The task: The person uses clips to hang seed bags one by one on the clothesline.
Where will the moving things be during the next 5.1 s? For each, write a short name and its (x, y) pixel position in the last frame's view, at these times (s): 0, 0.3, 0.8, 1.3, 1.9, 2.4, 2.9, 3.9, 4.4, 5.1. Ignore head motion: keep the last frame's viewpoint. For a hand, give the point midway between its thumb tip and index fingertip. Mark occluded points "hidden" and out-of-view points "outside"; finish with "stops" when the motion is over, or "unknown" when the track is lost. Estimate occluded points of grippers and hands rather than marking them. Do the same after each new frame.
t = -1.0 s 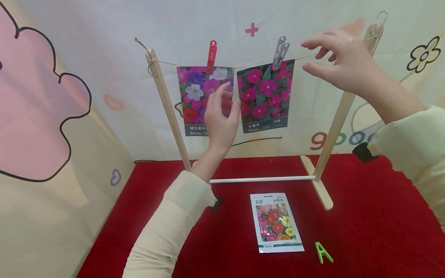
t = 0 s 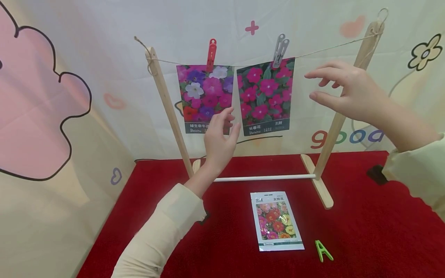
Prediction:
left hand: (237, 117) (239, 126) (240, 139) (241, 150) (245, 162) (248, 169) (251, 177) (255, 192) stops
right hand: (305, 90) (305, 102) (304, 118) (303, 132) (303, 147) (304, 162) (304, 174) (306, 198) (307, 211) (310, 226)

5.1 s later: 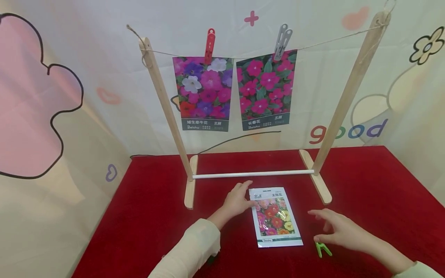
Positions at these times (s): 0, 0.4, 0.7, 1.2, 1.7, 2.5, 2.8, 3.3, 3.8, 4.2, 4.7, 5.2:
white seed packet with colorful flowers: (275, 216) (275, 216) (275, 216) (275, 216) (275, 216) (275, 216) (276, 216) (276, 215) (277, 211) (277, 207) (278, 201) (278, 194)
green clip: (322, 248) (322, 248) (322, 248) (321, 245) (321, 245) (319, 234) (319, 231) (317, 221) (314, 210) (314, 200) (315, 185) (316, 174)
left hand: (255, 188) (254, 188) (254, 188) (253, 189) (253, 191) (253, 190) (253, 189) (254, 185) (255, 181) (256, 177) (257, 171) (257, 164)
right hand: (306, 219) (307, 227) (307, 231) (313, 239) (320, 245) (318, 233) (317, 227) (315, 215) (314, 205) (314, 195) (312, 181) (313, 170)

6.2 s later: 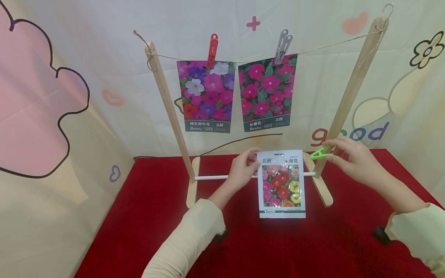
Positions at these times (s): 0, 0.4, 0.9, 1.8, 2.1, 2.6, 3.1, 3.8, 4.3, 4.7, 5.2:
white seed packet with colorful flowers: (281, 185) (284, 180) (288, 173) (293, 157) (295, 151) (297, 142) (303, 132) (310, 123) (313, 116) (317, 111) (319, 106)
green clip: (321, 154) (321, 145) (326, 135) (330, 110) (333, 102) (336, 94) (343, 83) (349, 67) (351, 57) (353, 50) (351, 42)
left hand: (261, 155) (264, 150) (267, 144) (271, 129) (272, 124) (272, 115) (277, 108) (285, 97) (288, 91) (291, 86) (293, 83)
right hand: (319, 151) (320, 143) (324, 132) (329, 107) (332, 100) (334, 93) (342, 81) (348, 68) (351, 57) (354, 50) (352, 39)

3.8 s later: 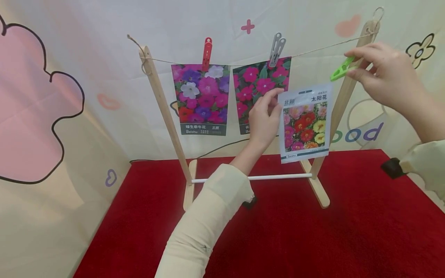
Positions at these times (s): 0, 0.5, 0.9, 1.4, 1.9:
white seed packet with colorful flowers: (305, 124) (308, 118) (312, 113) (314, 108) (315, 105)
green clip: (342, 69) (343, 59) (345, 52) (343, 45) (342, 39)
left hand: (280, 99) (283, 93) (286, 89) (288, 85) (288, 84)
right hand: (341, 70) (344, 60) (347, 52) (344, 42) (341, 38)

